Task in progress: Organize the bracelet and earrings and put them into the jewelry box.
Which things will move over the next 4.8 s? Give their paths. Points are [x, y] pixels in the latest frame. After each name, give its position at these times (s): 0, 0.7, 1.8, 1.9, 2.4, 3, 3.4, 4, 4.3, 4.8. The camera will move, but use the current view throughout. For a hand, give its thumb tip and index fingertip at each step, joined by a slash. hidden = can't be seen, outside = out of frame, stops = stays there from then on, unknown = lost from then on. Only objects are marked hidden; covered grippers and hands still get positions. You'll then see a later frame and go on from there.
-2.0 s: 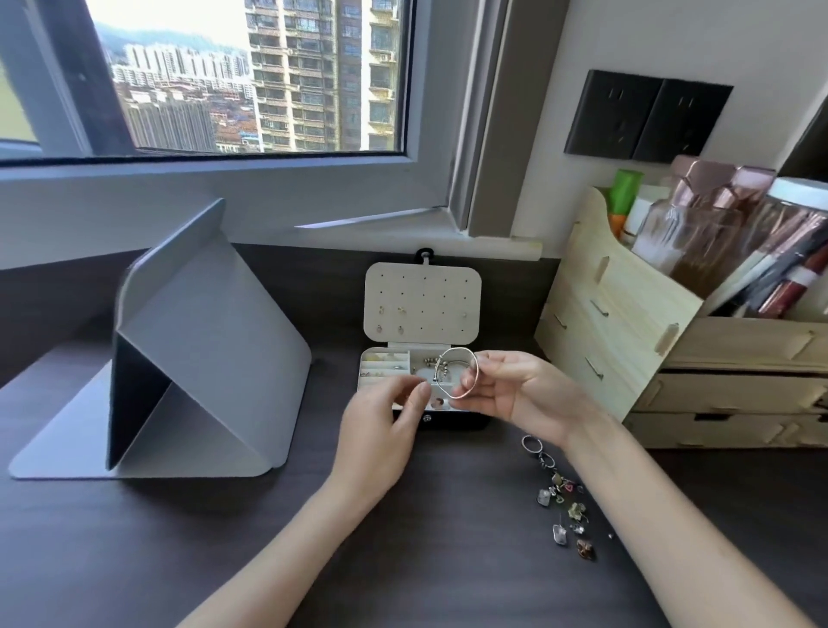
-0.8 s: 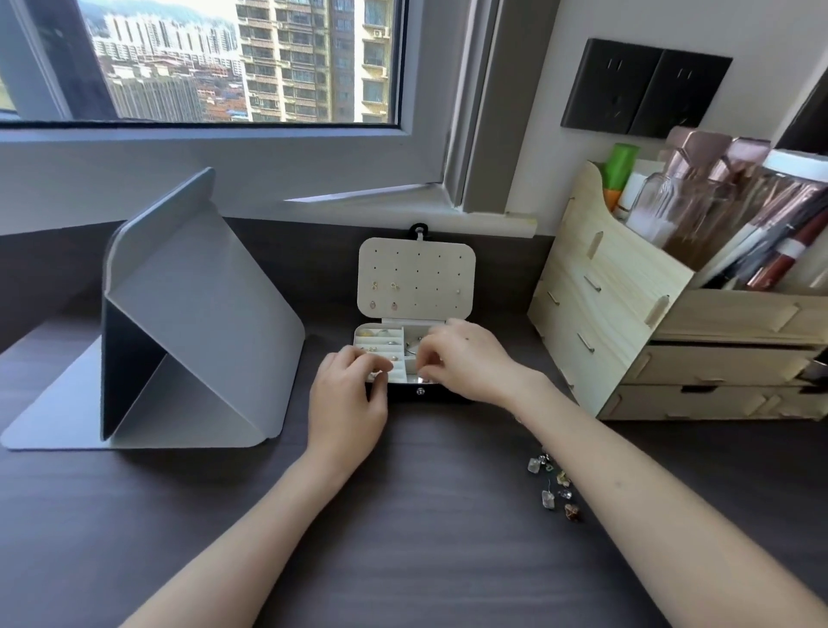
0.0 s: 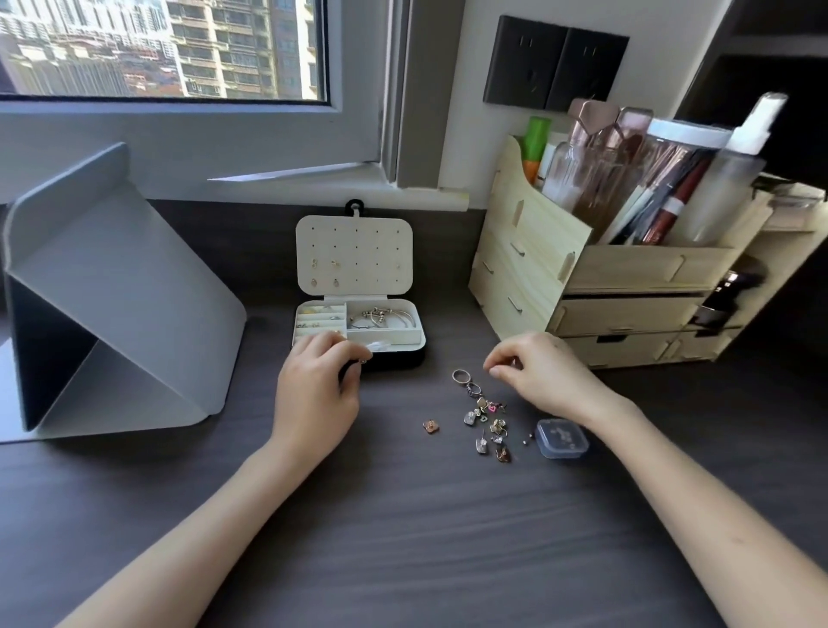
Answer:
large silver ring: [462, 377] [459, 375] [286, 318] [288, 318] [293, 319] [306, 306] [304, 316] [306, 315] hidden hidden
small silver ring: [474, 388] [479, 362] [317, 312] [319, 312] hidden hidden hidden hidden hidden hidden
left hand: [349, 367]/[362, 359] [444, 389]/[440, 387] [282, 323]/[291, 325] [283, 322]/[292, 320] [290, 320]/[298, 325] [270, 323]/[274, 307] [268, 330]/[278, 306] [268, 350]/[296, 311] [286, 341]/[310, 322] [361, 379]/[382, 377]
right hand: [489, 364]/[482, 365] [480, 365]/[480, 371] [316, 298]/[318, 305] [320, 309]/[322, 315] [293, 318]/[298, 318] [299, 300]/[302, 302] [298, 305]/[305, 308] [336, 292]/[315, 282] [457, 384]/[449, 388] [486, 416]/[485, 410]

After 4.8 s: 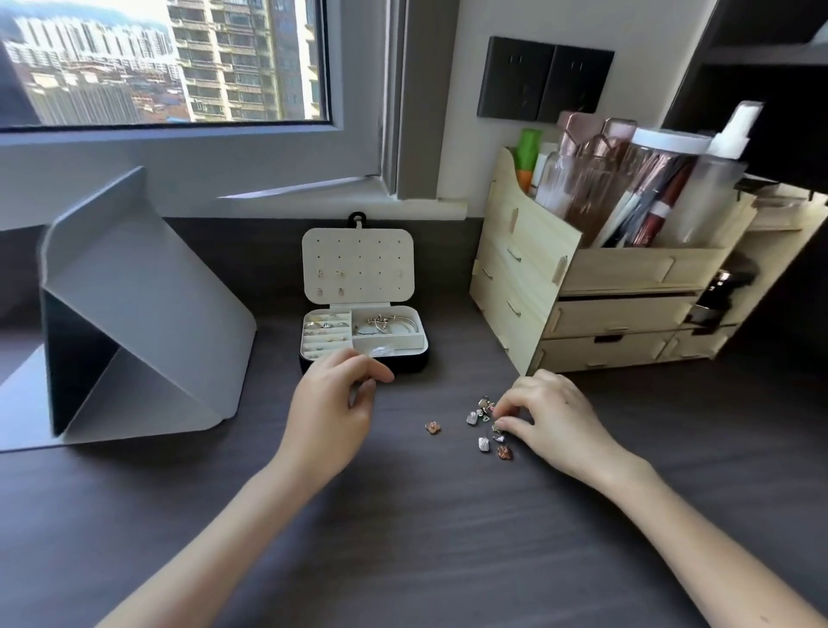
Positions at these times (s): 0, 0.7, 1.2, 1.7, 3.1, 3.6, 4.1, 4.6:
gold stud earring: [495, 425] [443, 372] [388, 356] [371, 361] [311, 336] [310, 334] hidden hidden
left hand: [367, 382]/[387, 380] [441, 377]/[446, 373] [386, 359]/[397, 366] [372, 365]/[377, 368] [322, 336]/[311, 338] [260, 335]/[281, 313] [267, 345]/[288, 318] [408, 401]/[416, 403]
right hand: [488, 416]/[487, 410] [440, 372]/[436, 381] [395, 357]/[383, 367] [374, 364]/[369, 369] [308, 340]/[315, 345] [308, 332]/[313, 335] [300, 324]/[311, 320] [487, 401]/[485, 403]

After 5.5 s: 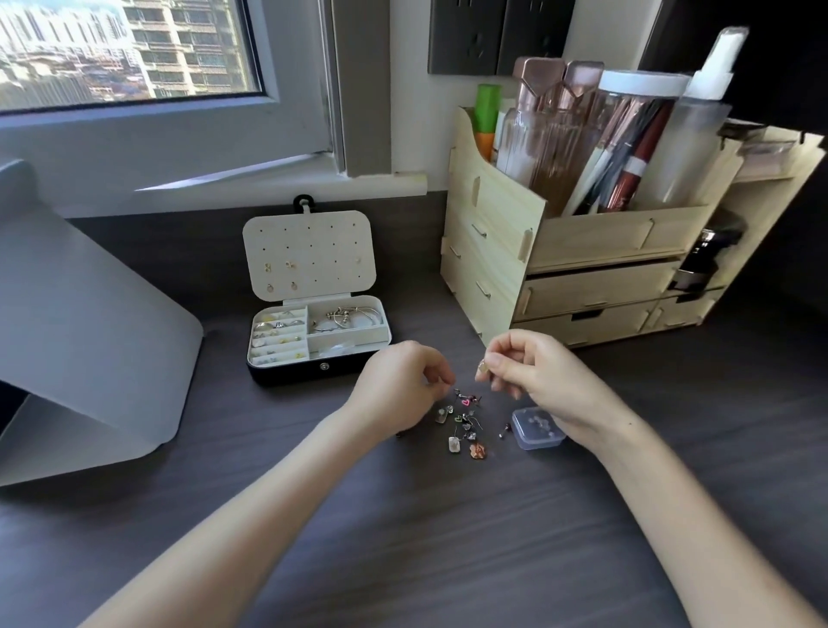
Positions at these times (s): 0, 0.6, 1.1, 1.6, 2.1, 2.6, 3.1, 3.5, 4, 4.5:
pink stud earring: [466, 401] [466, 401] [463, 399] [358, 374] [286, 345] [265, 330] [249, 318] [254, 363] [280, 349] [284, 360]
left hand: [447, 377]/[452, 374] [448, 372]/[451, 375] [404, 386]/[409, 388] [342, 382]/[349, 376] [282, 372]/[275, 385] [258, 372]/[252, 377] [258, 368]/[249, 371] [264, 369]/[268, 367] [261, 364]/[262, 364] [260, 374]/[265, 357]
right hand: [481, 359]/[480, 366] [482, 373]/[471, 374] [466, 399]/[468, 404] [360, 373]/[360, 387] [289, 350]/[288, 353] [258, 333]/[264, 333] [245, 317]/[259, 323] [256, 360]/[254, 359] [273, 355]/[281, 351] [286, 358]/[288, 343]

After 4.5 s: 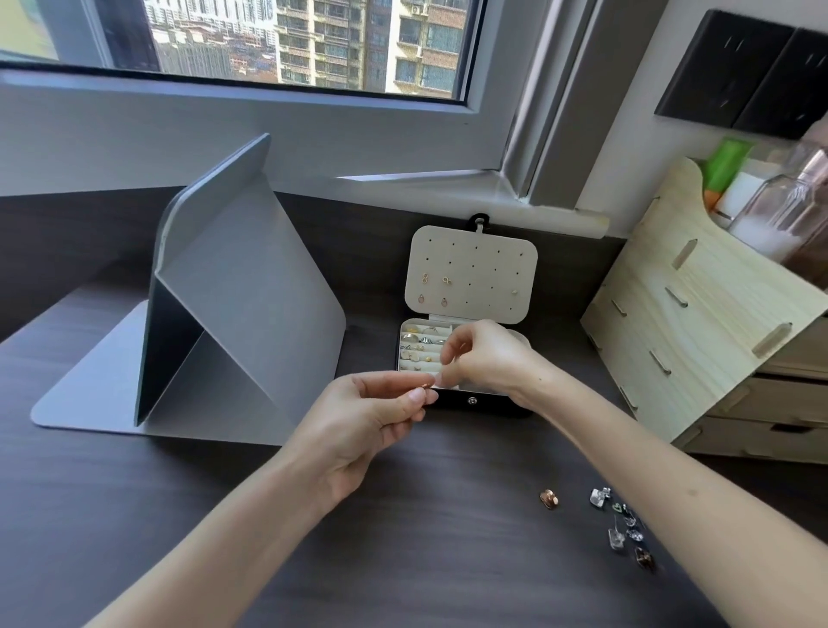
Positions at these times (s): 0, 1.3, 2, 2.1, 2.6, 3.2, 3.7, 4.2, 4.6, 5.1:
green stud earring: hidden hidden hidden hidden [617, 507] [617, 507] [608, 503] [585, 496] stops
tiny silver stud earring: hidden hidden hidden hidden hidden hidden hidden [638, 497] [631, 448] [481, 353]
left hand: [427, 399]/[440, 383] [419, 384]/[418, 375] [413, 396]/[433, 390] [417, 399]/[436, 395] [521, 450]/[546, 457] [618, 477]/[622, 481] [601, 497]/[622, 497] [580, 493]/[593, 492] [548, 474]/[570, 464] [425, 369]/[441, 363]
right hand: [433, 379]/[437, 364] [442, 363]/[455, 364] [438, 354]/[455, 359] [482, 340]/[493, 355] [650, 471]/[642, 474] [681, 465]/[687, 477] [672, 482]/[682, 495] [637, 494]/[633, 494] [631, 445]/[624, 445] [476, 355]/[476, 354]

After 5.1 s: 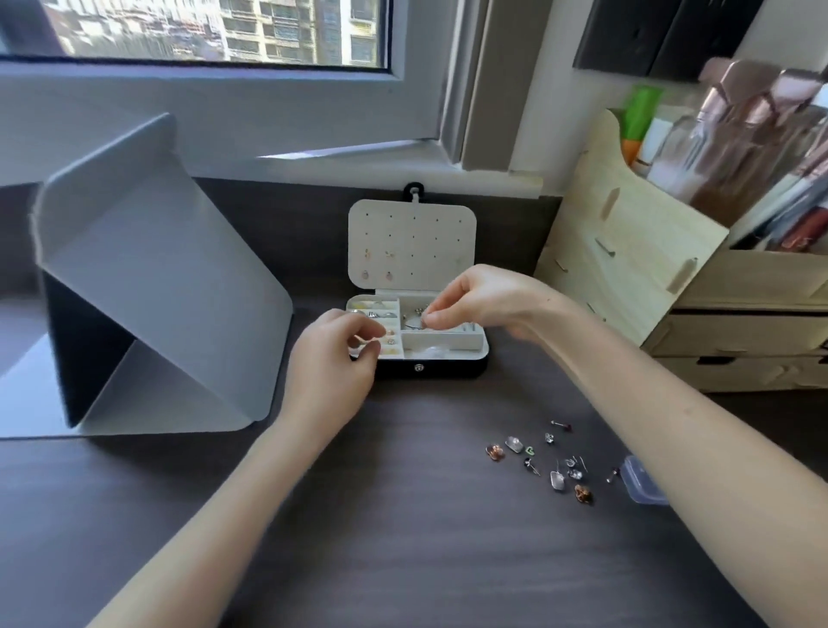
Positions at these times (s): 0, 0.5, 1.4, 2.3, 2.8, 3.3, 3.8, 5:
green stud earring: [529, 451] [529, 451] [529, 451] [526, 449] [416, 340] [380, 312] hidden hidden
tiny silver stud earring: [423, 321] [381, 327] [385, 338] hidden hidden hidden hidden hidden
left hand: [370, 342]/[384, 335] [361, 344]/[348, 309] [365, 345]/[344, 311] [363, 346]/[349, 319] [362, 345]/[352, 320] [359, 345]/[351, 318] [361, 348]/[351, 318] [366, 389]/[378, 363]
right hand: [418, 324]/[418, 322] [372, 322]/[381, 316] [380, 334]/[389, 319] [521, 447]/[526, 453] [411, 342]/[425, 331] [394, 301]/[379, 304] [389, 340]/[345, 275] [589, 455]/[586, 460]

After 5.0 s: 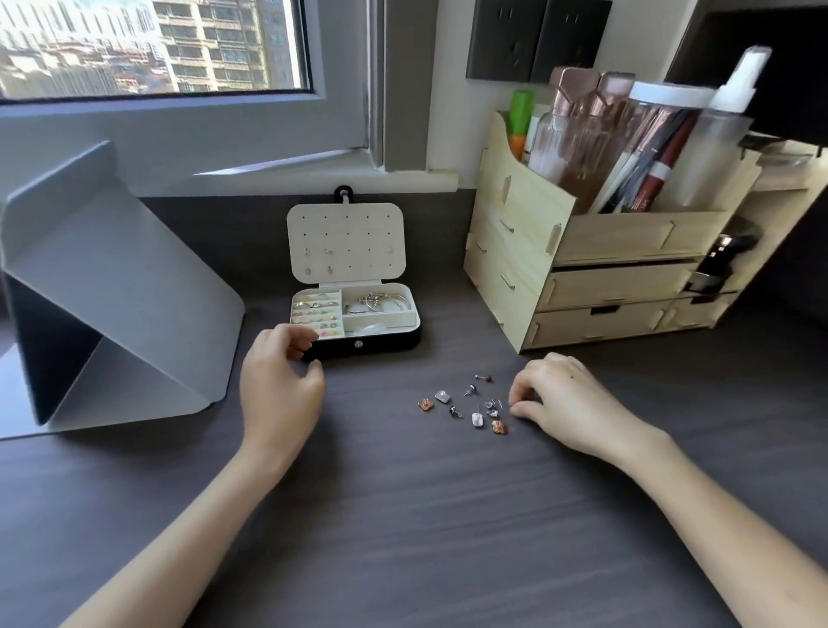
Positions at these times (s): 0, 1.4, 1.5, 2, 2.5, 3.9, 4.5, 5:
black jewelry box with white lining: [351, 281] [352, 280] [353, 280] [348, 281] [318, 449] [304, 483] stops
dark red stud earring: [512, 407] [302, 229] [311, 213] [303, 202] [243, 333] [228, 373] [254, 375] [282, 373]
left hand: [309, 364]/[315, 339] [289, 227]/[296, 234] [304, 212]/[308, 217] [298, 203]/[305, 206] [233, 325]/[236, 335] [215, 353]/[237, 367] [242, 363]/[248, 394] [281, 363]/[278, 388]
right hand: [503, 396]/[502, 402] [406, 279]/[420, 297] [405, 293]/[419, 308] [417, 307]/[426, 307] [427, 453]/[435, 449] [240, 369]/[233, 386] [270, 377]/[263, 395] [288, 390]/[286, 410]

